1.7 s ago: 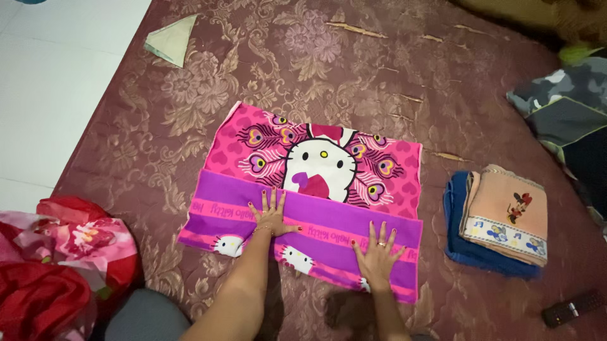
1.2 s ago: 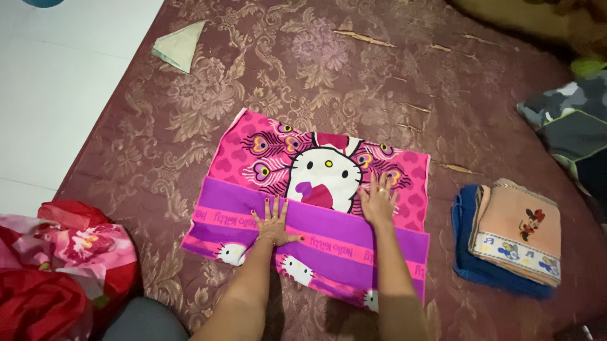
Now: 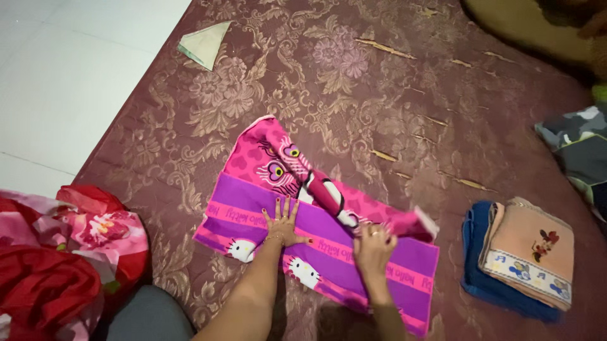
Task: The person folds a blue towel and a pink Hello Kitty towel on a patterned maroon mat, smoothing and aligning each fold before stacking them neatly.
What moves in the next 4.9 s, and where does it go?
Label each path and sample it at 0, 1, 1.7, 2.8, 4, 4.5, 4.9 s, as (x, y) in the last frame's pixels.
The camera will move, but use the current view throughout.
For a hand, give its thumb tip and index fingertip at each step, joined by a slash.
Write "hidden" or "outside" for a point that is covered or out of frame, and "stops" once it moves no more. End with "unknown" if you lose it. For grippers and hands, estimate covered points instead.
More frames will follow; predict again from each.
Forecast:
pink Hello Kitty towel: (318, 232) (311, 237) (311, 235) (320, 242) (313, 253) stops
left hand: (311, 245)/(297, 200) (308, 223)/(293, 198) (280, 174)/(279, 173) (236, 171)/(238, 170) (265, 229)/(264, 221) (281, 237)/(271, 208) (282, 228)/(267, 204)
right hand: (356, 235)/(364, 225) (337, 242)/(352, 224) (337, 241)/(353, 224) (442, 252)/(440, 241) (370, 257)/(371, 250) (376, 253)/(393, 238) (354, 242)/(375, 230)

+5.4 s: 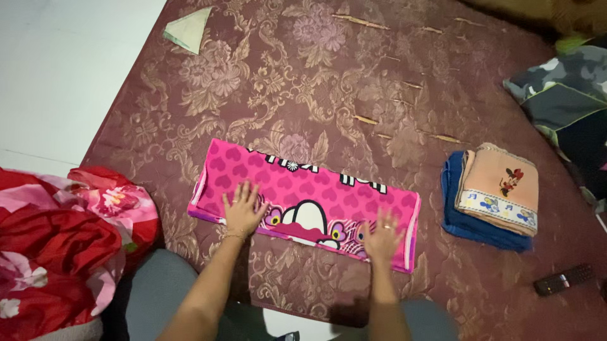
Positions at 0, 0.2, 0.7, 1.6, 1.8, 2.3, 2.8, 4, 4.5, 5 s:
pink Hello Kitty towel: (306, 204) (306, 204) (306, 204) (308, 201) (309, 203) (276, 198) (270, 197) (274, 197) (275, 197) (326, 207)
left hand: (266, 204)/(254, 183) (253, 202)/(240, 183) (324, 203)/(321, 184) (342, 224)/(339, 201) (328, 213)/(316, 185) (263, 184)/(250, 165) (310, 191)/(307, 173) (308, 194)/(299, 173) (303, 199)/(293, 178) (348, 208)/(339, 187)
right hand: (365, 221)/(382, 206) (381, 221)/(399, 208) (380, 222)/(398, 210) (393, 229)/(409, 231) (397, 221)/(415, 205) (297, 195)/(312, 160) (322, 189)/(323, 178) (320, 216)/(334, 200) (327, 211)/(346, 205) (387, 211)/(393, 198)

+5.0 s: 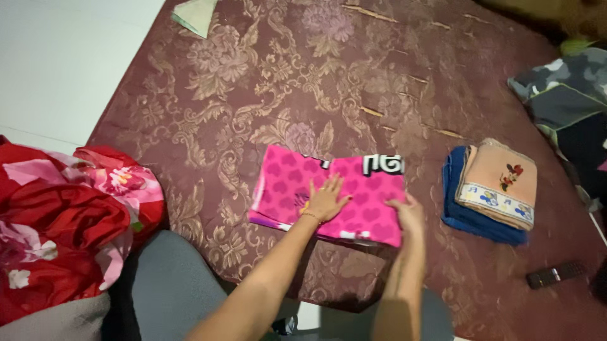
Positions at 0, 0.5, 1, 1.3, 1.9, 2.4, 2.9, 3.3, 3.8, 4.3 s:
left hand: (349, 198)/(341, 178) (306, 175)/(302, 163) (307, 195)/(288, 170) (307, 194)/(306, 170) (321, 199)/(314, 179) (318, 202)/(310, 179) (318, 205)/(311, 183) (315, 213)/(308, 191) (313, 212)/(303, 190) (317, 184)/(309, 159)
right hand: (388, 202)/(394, 190) (356, 195)/(382, 171) (327, 191)/(337, 181) (318, 195)/(333, 176) (323, 196)/(329, 179) (319, 206)/(329, 188) (318, 211)/(328, 193) (318, 215)/(329, 196) (321, 219)/(353, 204) (322, 185)/(335, 165)

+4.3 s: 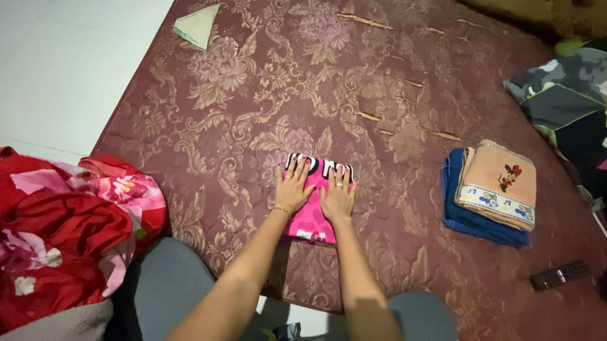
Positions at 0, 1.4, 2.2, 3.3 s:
pink Hello Kitty towel: (316, 199) (316, 199) (316, 199) (409, 176)
left hand: (315, 187)/(306, 162) (310, 190)/(301, 169) (301, 194)/(296, 174) (321, 200)/(312, 181)
right hand: (320, 188)/(333, 168) (307, 214)/(313, 192) (299, 240)/(297, 210) (427, 192)/(429, 179)

